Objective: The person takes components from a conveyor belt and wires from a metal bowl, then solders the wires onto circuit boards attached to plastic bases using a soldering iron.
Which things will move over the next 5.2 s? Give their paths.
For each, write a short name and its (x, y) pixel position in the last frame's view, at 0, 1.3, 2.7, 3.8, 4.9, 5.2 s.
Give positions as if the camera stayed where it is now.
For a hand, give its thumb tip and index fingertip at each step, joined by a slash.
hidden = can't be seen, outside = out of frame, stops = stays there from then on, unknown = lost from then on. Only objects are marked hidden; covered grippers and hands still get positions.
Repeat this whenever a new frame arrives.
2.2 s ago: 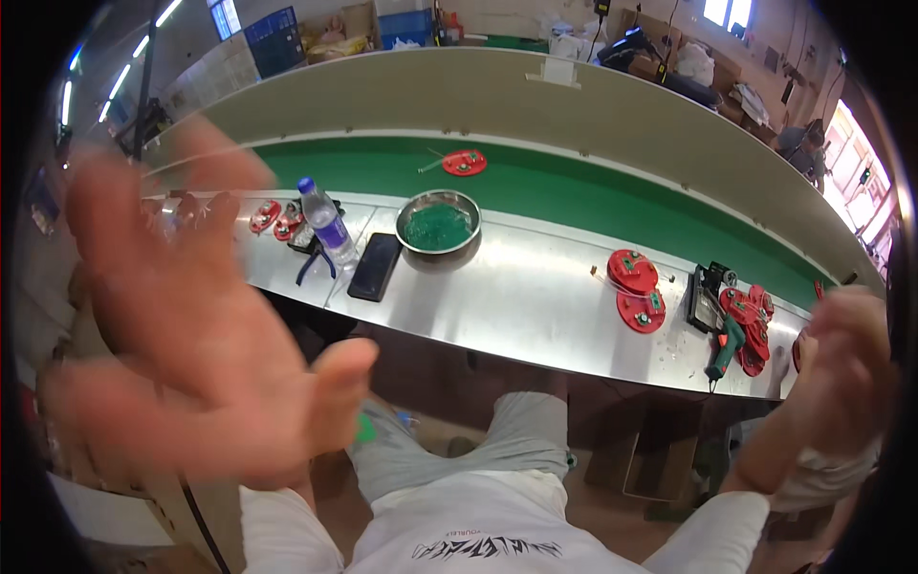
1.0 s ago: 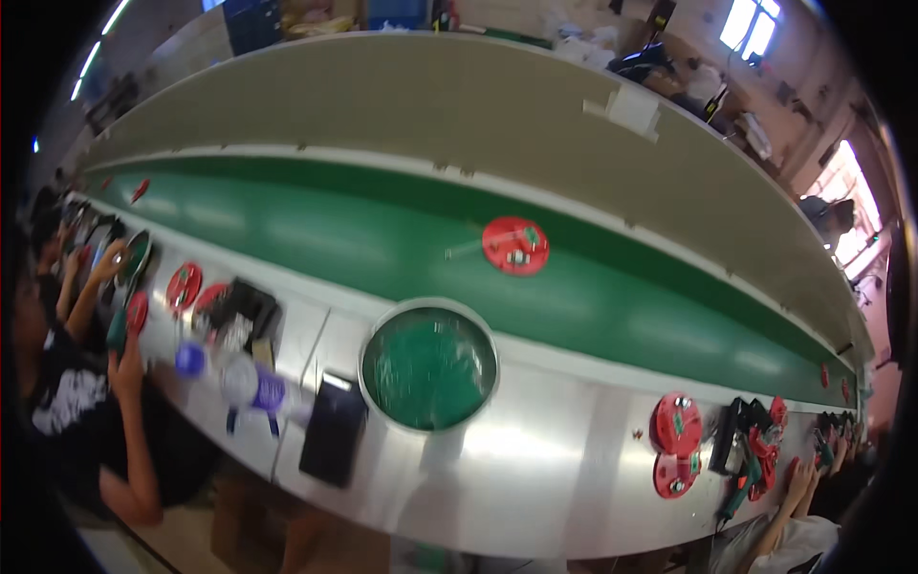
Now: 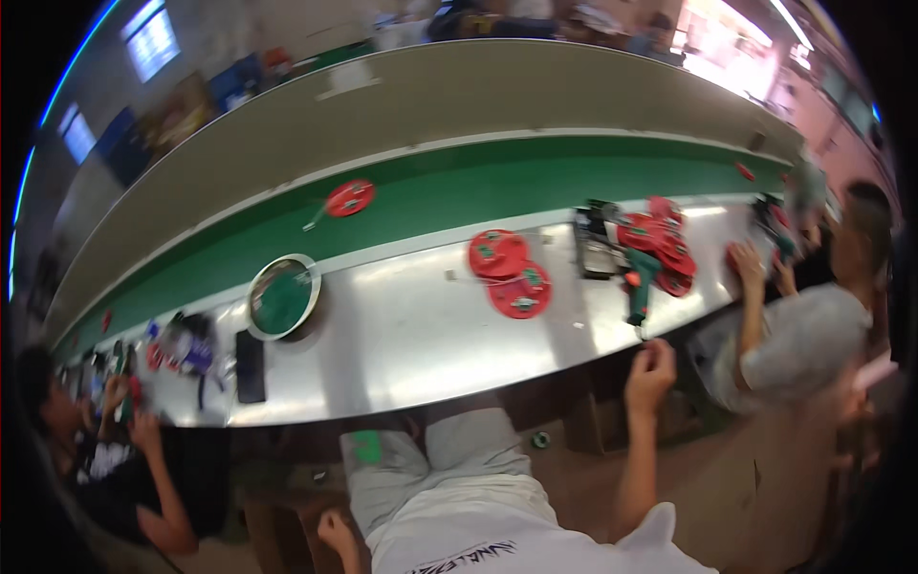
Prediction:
green soldering gun: (640, 273) (650, 274) (501, 338) (505, 335) stops
red round base with circuit board: (350, 198) (397, 328) (364, 333) stops
left hand: (280, 500)/(283, 497) (393, 321)/(388, 322) (371, 351)/(366, 340) (336, 360)/(336, 353) (332, 372)/(317, 350) (332, 384)/(316, 349)
right hand: (638, 349)/(643, 338) (642, 289)/(669, 285) (494, 373)/(489, 349) (496, 364)/(498, 344) (492, 361)/(493, 339) (494, 360)/(494, 334)

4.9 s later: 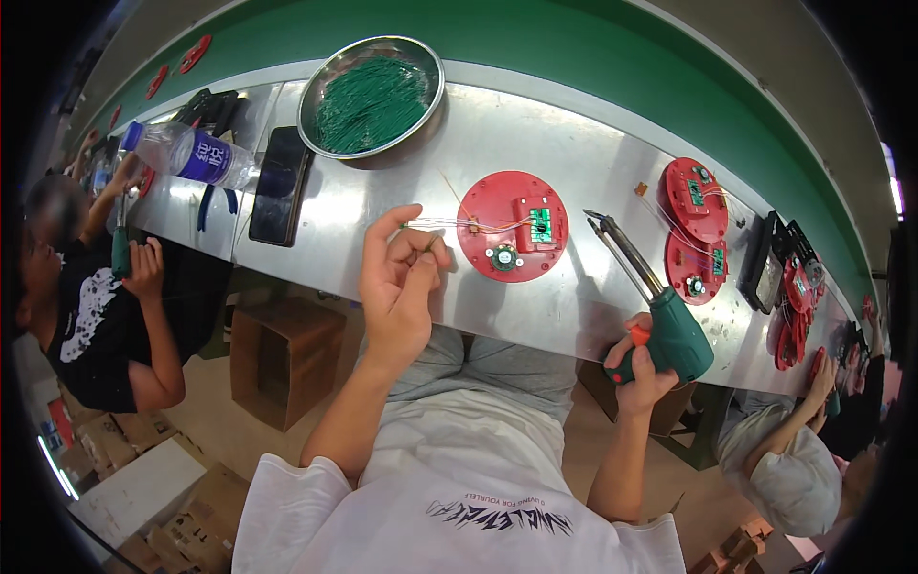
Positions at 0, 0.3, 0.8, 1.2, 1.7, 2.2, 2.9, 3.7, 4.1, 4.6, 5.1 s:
green soldering gun: (676, 333) (679, 332) (683, 333) (655, 352) (647, 351) (652, 349) (655, 344) (692, 331) (676, 329) (680, 325) (664, 349)
left hand: (435, 256)/(425, 212) (427, 271)/(422, 207) (437, 265)/(457, 226) (507, 250)/(515, 234) (517, 242)/(523, 230) (514, 245)/(524, 226) (510, 246)/(523, 225) (516, 244)/(525, 227) (509, 237)/(508, 229) (454, 259)/(457, 248) (399, 264)/(399, 257)
right hand: (639, 349)/(648, 313) (642, 349)/(653, 309) (648, 348)/(653, 314) (615, 364)/(626, 326) (607, 368)/(611, 345) (608, 364)/(616, 342) (617, 365)/(624, 328) (664, 346)/(653, 319) (647, 345)/(649, 313) (650, 340)/(647, 307) (626, 363)/(633, 323)

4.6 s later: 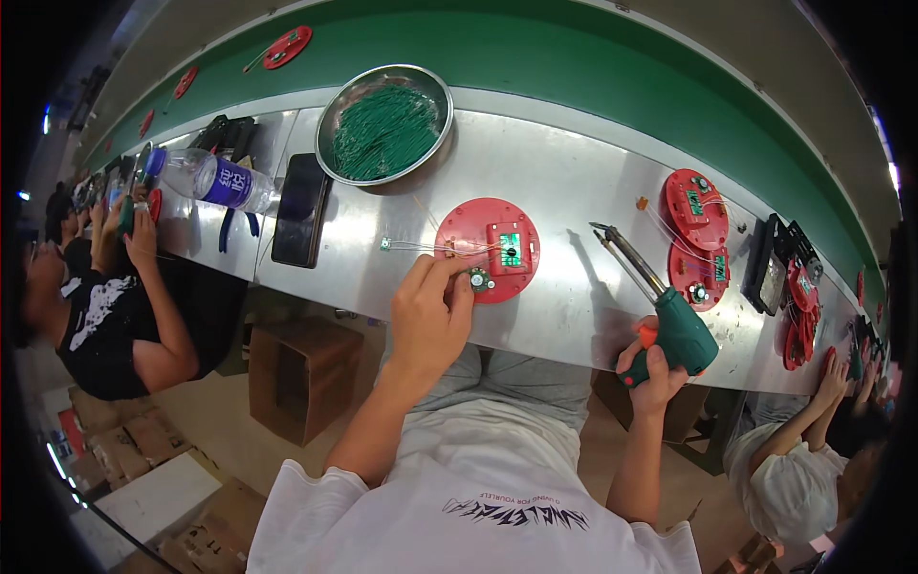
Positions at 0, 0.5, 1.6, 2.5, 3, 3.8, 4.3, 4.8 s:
green soldering gun: (683, 330) (668, 355) (637, 353) (734, 332) (736, 359) (746, 372) stops
red round base with circuit board: (488, 250) (488, 250) (488, 250) (488, 250) (522, 276) (621, 56) stops
red round base with circuit board: (696, 210) (696, 210) (696, 210) (696, 210) (696, 210) (638, 207) (485, 239) (481, 251)
left hand: (463, 278)/(466, 268) (412, 284)/(411, 278) (479, 279)/(480, 270) (449, 267)/(453, 247) (518, 281)/(533, 239) (625, 220)/(644, 205) (511, 237)/(506, 209) (387, 139)/(385, 137)
right hand: (654, 347)/(651, 316) (632, 370)/(637, 331) (604, 376)/(605, 340) (703, 344)/(712, 336) (720, 357)/(718, 343) (732, 366)/(728, 345) stops

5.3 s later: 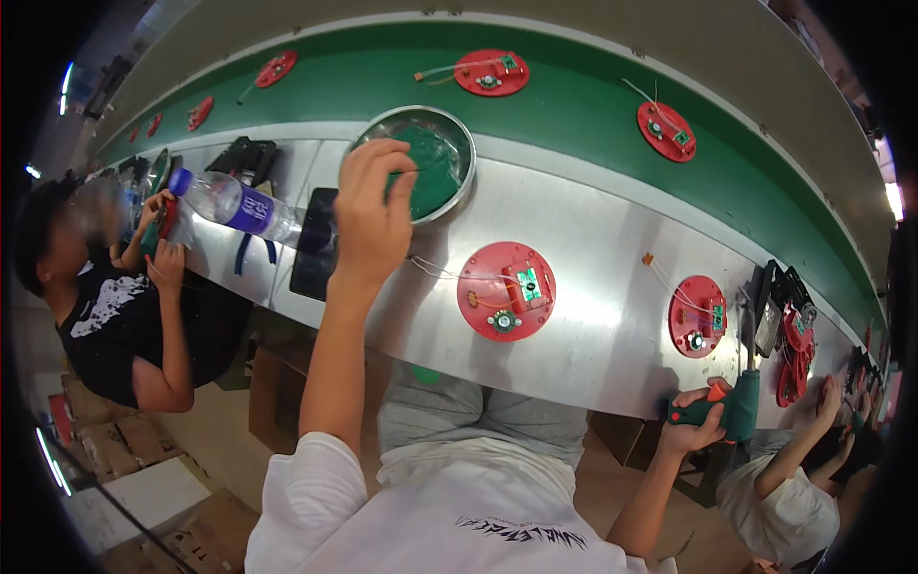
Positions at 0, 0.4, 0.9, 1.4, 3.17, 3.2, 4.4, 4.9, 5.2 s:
green soldering gun: (740, 405) (664, 392) (641, 384) (659, 374) (648, 380) (652, 380) (723, 404) (709, 384) (719, 381)
red round base with circuit board: (491, 72) (491, 72) (491, 72) (491, 72) (491, 72) (491, 72) (567, 83) (666, 124) (569, 281)
short green wire: (410, 162) (525, 314) (515, 299) (514, 295) (513, 296) (512, 296) hidden hidden hidden
left hand: (405, 171)/(408, 167) (520, 329)/(527, 323) (501, 310)/(499, 301) (502, 309)/(500, 300) (501, 309)/(502, 296) (501, 309)/(502, 296) (592, 85)/(581, 74) (633, 113)/(628, 113) (540, 254)/(529, 252)
right hand: (723, 403)/(716, 379) (627, 399)/(633, 370) (604, 406)/(610, 382) (620, 399)/(621, 362) (612, 406)/(611, 373) (616, 405)/(613, 368) (704, 404)/(709, 382) (694, 379)/(695, 366) (705, 380)/(698, 371)

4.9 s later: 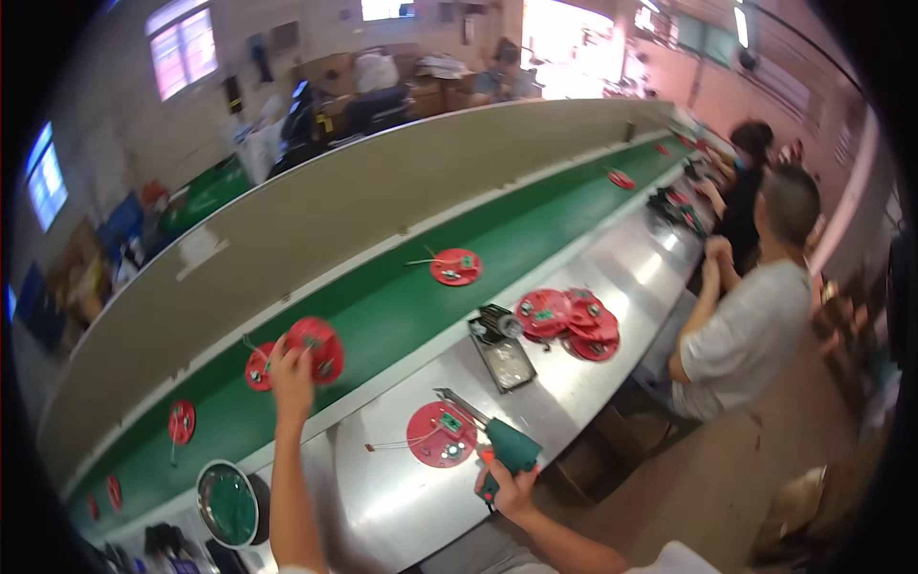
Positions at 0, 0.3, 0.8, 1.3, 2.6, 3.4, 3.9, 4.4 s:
green soldering gun: (509, 445) (509, 437) (494, 438) (518, 413) (483, 483) (452, 515) (454, 517) (457, 521)
red round base with circuit board: (313, 352) (334, 499) (332, 530) stops
short green wire: hidden hidden hidden (230, 500) (339, 530) stops
left hand: (304, 354)/(305, 354) (321, 492)/(318, 494) (244, 510)/(233, 505) (244, 501)/(244, 498) (336, 540)/(334, 535) (345, 536)/(339, 534) stops
right hand: (489, 458)/(486, 448) (493, 452)/(486, 451) (480, 453)/(474, 451) (504, 429)/(492, 425) (470, 505)/(456, 478) (454, 538)/(436, 524) stops

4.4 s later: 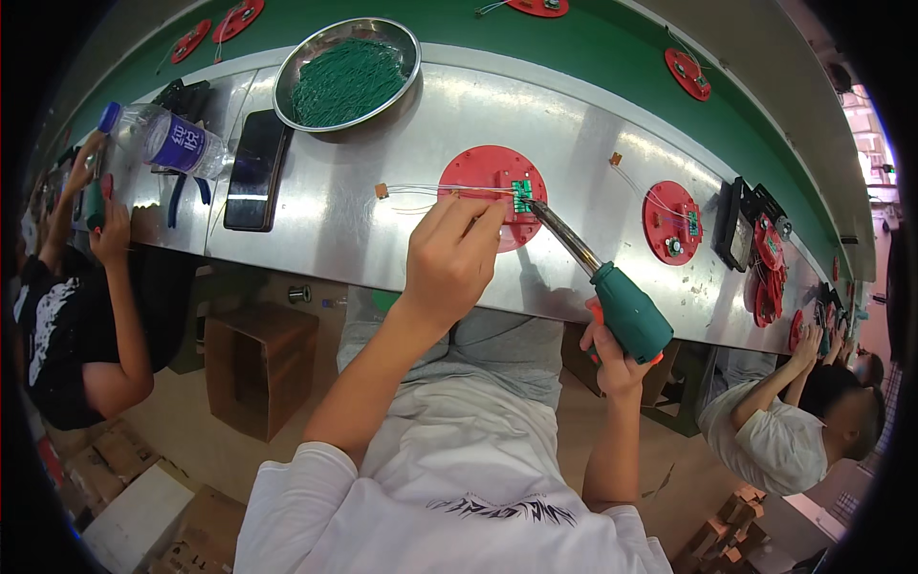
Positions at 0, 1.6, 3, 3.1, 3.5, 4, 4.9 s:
green soldering gun: (630, 310) (678, 283) (720, 300) (721, 305) (713, 297) (711, 296) (719, 289)
red round base with circuit board: (492, 198) (492, 198) outside (677, 5) stops
red round base with circuit board: (538, 6) (538, 6) (538, 6) (538, 6) (688, 56) (683, 69) (499, 248)
left hand: (490, 226)/(501, 204) (502, 214)/(508, 202) (592, 34)/(581, 12) (640, 59)/(618, 32) (627, 36)/(616, 35) (654, 65)/(638, 39) (479, 213)/(501, 199)
right hand: (597, 330)/(603, 293) (658, 295)/(644, 277) (704, 300)/(695, 283) (708, 303)/(695, 288) (701, 294)/(689, 279) (698, 292)/(688, 279) (707, 282)/(697, 271)

